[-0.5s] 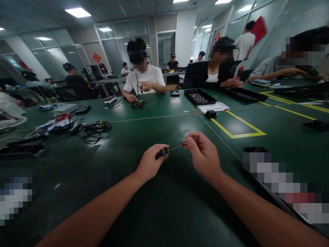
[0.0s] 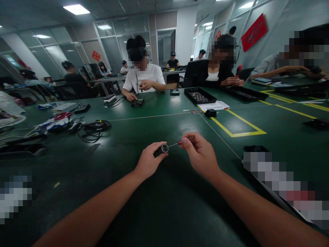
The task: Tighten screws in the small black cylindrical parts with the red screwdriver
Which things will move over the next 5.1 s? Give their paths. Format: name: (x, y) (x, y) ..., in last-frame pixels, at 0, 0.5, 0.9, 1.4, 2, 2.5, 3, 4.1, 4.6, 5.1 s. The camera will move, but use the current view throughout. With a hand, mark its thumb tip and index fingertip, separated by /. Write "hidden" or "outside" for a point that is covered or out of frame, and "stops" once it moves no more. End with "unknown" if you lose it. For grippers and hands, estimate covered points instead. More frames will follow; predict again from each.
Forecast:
red screwdriver: (178, 143) (177, 144) (179, 144) (180, 144) (179, 144) (178, 142) (179, 141) (181, 141) (183, 139) (193, 130)
small black cylindrical part: (161, 150) (160, 149) (162, 151) (162, 152) (162, 150) (161, 149) (161, 150) (162, 150) (161, 148) (179, 155)
small silver-rimmed round cap: (164, 148) (164, 147) (166, 149) (166, 150) (166, 149) (165, 148) (165, 148) (167, 148) (186, 151) (186, 151)
left hand: (166, 153)/(168, 143) (165, 152)/(166, 142) (166, 154)/(167, 144) (167, 155)/(168, 145) (166, 154)/(167, 144) (166, 153)/(166, 143) (166, 152)/(166, 143) (166, 154)/(168, 144) (165, 152)/(165, 142) (184, 160)/(184, 156)
right hand: (182, 138)/(180, 140) (181, 142)/(177, 146) (186, 137)/(180, 141) (186, 135)/(181, 143) (185, 136)/(181, 137) (186, 135)/(183, 134) (185, 135)/(182, 137) (186, 135)/(185, 139) (190, 133)/(188, 136) (203, 126)/(199, 128)

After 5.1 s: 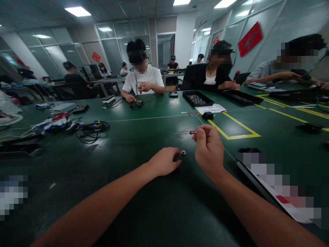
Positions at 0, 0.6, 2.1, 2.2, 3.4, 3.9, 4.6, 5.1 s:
red screwdriver: (189, 132) (188, 134) (183, 137) stops
small black cylindrical part: (176, 157) (176, 152) hidden (51, 150) (56, 151) (55, 151) (55, 152) (64, 149)
right hand: (199, 129)/(196, 130) (197, 130)/(194, 131) (191, 133)/(188, 134) (191, 133)/(188, 133) (190, 133)/(187, 134) stops

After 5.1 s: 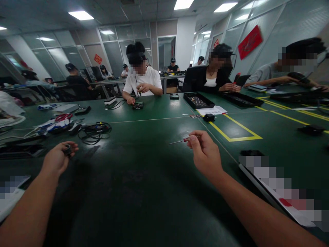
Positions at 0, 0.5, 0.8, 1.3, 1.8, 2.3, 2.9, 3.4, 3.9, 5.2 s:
red screwdriver: (183, 140) (185, 133) (183, 146) (178, 143) (175, 144) (174, 145) (177, 147) stops
small black cylindrical part: (67, 150) (118, 146) (150, 144) (159, 148) (158, 149) (158, 149) (159, 152) (159, 152) (159, 152) (161, 154)
small silver-rimmed round cap: hidden (119, 146) (152, 144) (162, 147) (162, 147) (161, 147) (163, 151) (163, 151) (163, 150) (165, 152)
left hand: (71, 150)/(72, 144) (120, 143)/(123, 142) (152, 148)/(152, 141) (162, 152)/(163, 143) (163, 152)/(164, 143) (163, 152)/(164, 143) (164, 155)/(165, 145) (164, 156)/(165, 146) stops
right hand: (191, 136)/(188, 137) (186, 139)/(185, 134) (182, 140)/(183, 140) (185, 140)/(183, 139) (180, 143)/(179, 141) (180, 143)/(177, 144) (183, 142)/(178, 144) (181, 142)/(177, 146) (181, 142)/(178, 140) (182, 140)/(180, 143)

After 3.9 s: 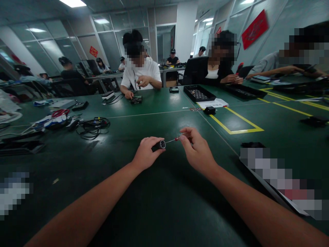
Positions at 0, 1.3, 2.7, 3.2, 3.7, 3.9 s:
red screwdriver: (176, 139) (177, 140) (182, 136) stops
small black cylindrical part: (158, 145) (160, 147) (159, 145) (161, 146) (156, 144) (133, 139)
left hand: (164, 149)/(165, 140) (164, 150)/(166, 141) (164, 149)/(164, 140) (167, 148)/(165, 148) (162, 145)/(161, 147) (142, 140)/(141, 141)
right hand: (180, 135)/(178, 133) (182, 133)/(180, 136) (187, 131)/(185, 133) stops

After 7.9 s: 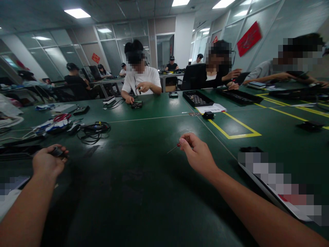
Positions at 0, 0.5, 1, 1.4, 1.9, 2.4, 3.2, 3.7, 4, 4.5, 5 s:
red screwdriver: (177, 145) (180, 139) (179, 144) (176, 145) (174, 148) (176, 147) (176, 147) (175, 146) (176, 148) (176, 145) (183, 142)
small black cylindrical part: (57, 152) (114, 141) (162, 158) (159, 153) (159, 154) (159, 154) (159, 154) (159, 153) (160, 155) (159, 154) (158, 150)
small silver-rimmed round cap: hidden hidden (166, 158) (162, 151) (162, 152) (163, 153) (163, 153) (163, 152) (164, 153) (163, 152) (165, 149)
left hand: (57, 150)/(56, 147) (117, 139)/(118, 138) (166, 161)/(169, 156) (164, 156)/(165, 147) (164, 157)/(165, 147) (164, 158)/(165, 148) (164, 158)/(166, 148) (164, 158)/(165, 147) (164, 158)/(165, 148) (164, 158)/(165, 147) (162, 154)/(165, 143)
right hand: (181, 139)/(179, 142) (182, 138)/(180, 136) (183, 138)/(181, 141) (181, 140)/(180, 142) (180, 140)/(175, 147) (181, 138)/(176, 141) (180, 139)/(176, 143) (181, 140)/(179, 140) (180, 138)/(177, 143) (182, 139)/(180, 137) (187, 135)/(188, 141)

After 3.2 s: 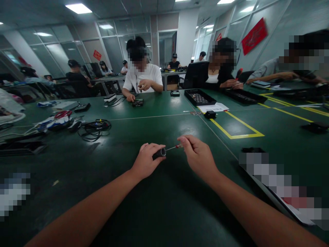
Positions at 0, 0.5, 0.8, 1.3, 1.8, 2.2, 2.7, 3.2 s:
red screwdriver: (176, 146) (176, 145) (176, 147) (177, 145) (184, 142) (185, 138) (191, 133) (189, 135)
small black cylindrical part: (159, 153) (159, 152) (160, 154) (160, 153) (159, 149) (159, 152) (175, 150) (171, 145)
small silver-rimmed round cap: (163, 152) (163, 151) (164, 152) (164, 151) (166, 148) (180, 150) (180, 150) hidden
left hand: (164, 157)/(166, 147) (164, 156)/(166, 146) (164, 157)/(166, 147) (164, 157)/(166, 146) (162, 153)/(165, 142) (164, 155)/(165, 145) (178, 154)/(177, 151) (175, 147)/(175, 148)
right hand: (181, 138)/(177, 142) (182, 139)/(180, 139) (181, 138)/(178, 142) (183, 138)/(181, 136) (188, 134)/(189, 140) (192, 131)/(191, 135) (203, 127)/(199, 129) (198, 128)/(194, 131)

